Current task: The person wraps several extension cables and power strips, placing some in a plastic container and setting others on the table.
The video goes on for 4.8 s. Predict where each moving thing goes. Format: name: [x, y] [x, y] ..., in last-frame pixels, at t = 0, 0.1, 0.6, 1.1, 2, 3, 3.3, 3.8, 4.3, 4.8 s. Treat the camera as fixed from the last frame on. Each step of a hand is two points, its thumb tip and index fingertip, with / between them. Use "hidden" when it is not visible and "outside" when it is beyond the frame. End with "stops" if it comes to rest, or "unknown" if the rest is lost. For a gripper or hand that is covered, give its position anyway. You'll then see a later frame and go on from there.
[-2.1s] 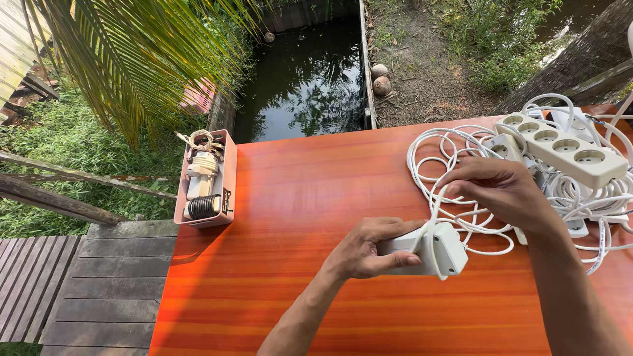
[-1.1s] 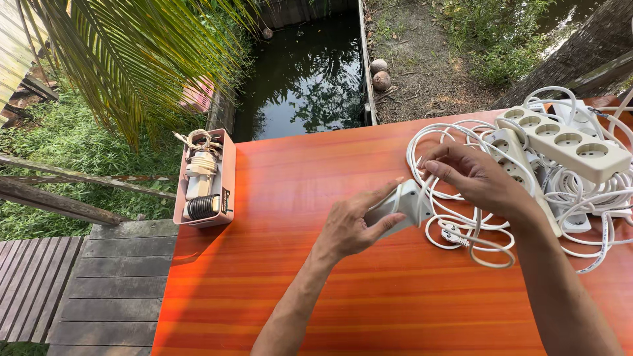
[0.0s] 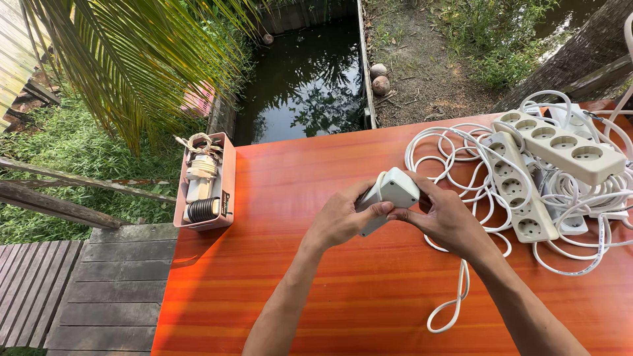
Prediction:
short white power strip with red switch and cord: [384, 200] [382, 201] [382, 198] [389, 206] [383, 185] [401, 209] [398, 225] [417, 234] [410, 225] [409, 224]
left hand: [391, 208]/[383, 179] [389, 207]/[383, 186] [385, 204]/[371, 168] [393, 212]/[384, 179] [390, 194]/[377, 161] [411, 232]/[407, 195] [410, 243]/[413, 206] [419, 250]/[415, 224] [413, 239]/[412, 203] [406, 239]/[390, 211]
right hand: [393, 217]/[397, 176] [392, 216]/[399, 175] [391, 217]/[396, 173] [399, 236]/[400, 178] [404, 221]/[406, 198] [418, 214]/[437, 183] [415, 223]/[431, 190] [421, 202]/[426, 194] [417, 190]/[413, 192] [415, 188]/[410, 189]

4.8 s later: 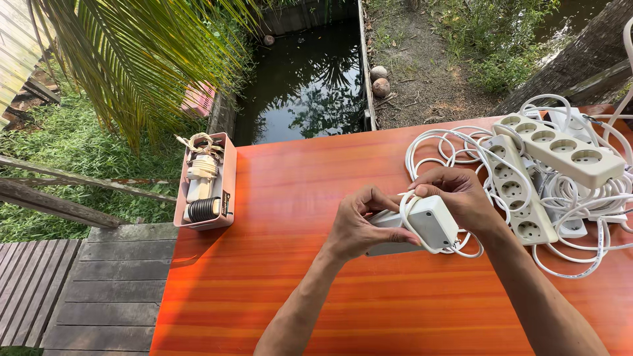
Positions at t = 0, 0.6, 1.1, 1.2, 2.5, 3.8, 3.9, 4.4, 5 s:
short white power strip with red switch and cord: [414, 226] [388, 198] [388, 188] [388, 187] [385, 207] [373, 200] [371, 198] [372, 199] [378, 198]
left hand: [412, 242]/[395, 213] [385, 202]/[373, 169] [387, 191]/[369, 166] [388, 191]/[369, 166] [378, 241]/[398, 188] [386, 198]/[365, 177] [387, 193]/[362, 175] [380, 187]/[359, 180] [374, 191]/[385, 174]
right hand: [421, 190]/[415, 191] [432, 194]/[409, 188] [403, 196]/[399, 174] [401, 191]/[399, 173] [401, 209]/[390, 170] [386, 199]/[375, 196] [381, 205]/[372, 197] [378, 208]/[376, 191] [377, 210]/[384, 184]

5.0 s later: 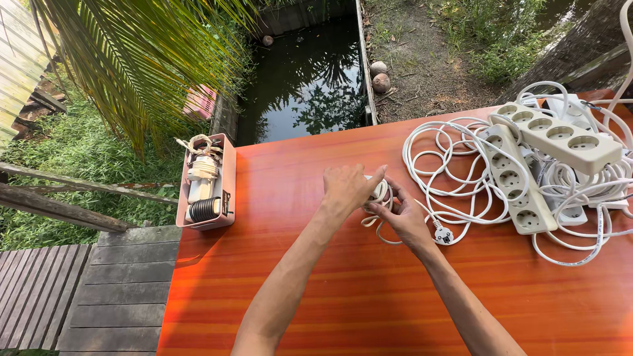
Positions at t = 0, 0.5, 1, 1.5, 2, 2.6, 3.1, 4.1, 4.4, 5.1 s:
short white power strip with red switch and cord: [377, 193] [379, 199] [382, 196] [377, 190] [374, 188] [377, 190] [387, 188] [389, 196] [388, 192] [382, 197]
left hand: [373, 186]/[384, 169] [394, 177]/[394, 177] [399, 184]/[392, 178] [386, 167]/[377, 168] [382, 164]/[371, 168] [383, 164]/[372, 169] [390, 162]/[374, 167] [401, 162]/[390, 174] [402, 154]/[392, 168] [362, 166]/[380, 184]
right hand: [376, 204]/[383, 179] [381, 199]/[383, 180] [392, 185]/[393, 176] [416, 193]/[411, 188] [476, 202]/[465, 197] [394, 186]/[399, 163] [375, 199]/[388, 167] [384, 192]/[390, 171] [384, 186]/[394, 168] [395, 190]/[390, 180]

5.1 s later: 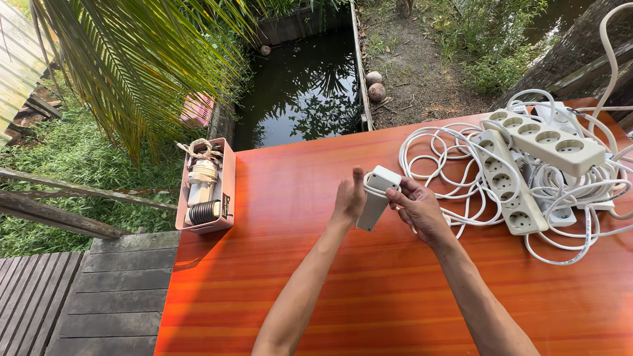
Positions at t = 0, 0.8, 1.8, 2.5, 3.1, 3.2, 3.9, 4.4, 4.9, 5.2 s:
short white power strip with red switch and cord: [377, 198] [391, 183] [374, 201] [375, 196] [382, 190] [383, 191] [369, 193] [371, 208] [366, 218] [370, 222]
left hand: [358, 167]/[375, 186] [392, 182]/[382, 169] [369, 169]/[362, 185] [368, 163]/[363, 179] [393, 193]/[367, 173] [387, 192]/[372, 173] [389, 203]/[361, 168] [383, 216]/[361, 175] [364, 218]/[371, 182] [368, 223]/[372, 172]
right hand: [390, 191]/[385, 181] [393, 192]/[400, 169] [382, 186]/[374, 181] [389, 188]/[382, 179] [398, 192]/[392, 181] [397, 195]/[394, 183] [390, 200]/[382, 185] [410, 186]/[409, 176] [420, 186]/[417, 173] [404, 194]/[393, 180]

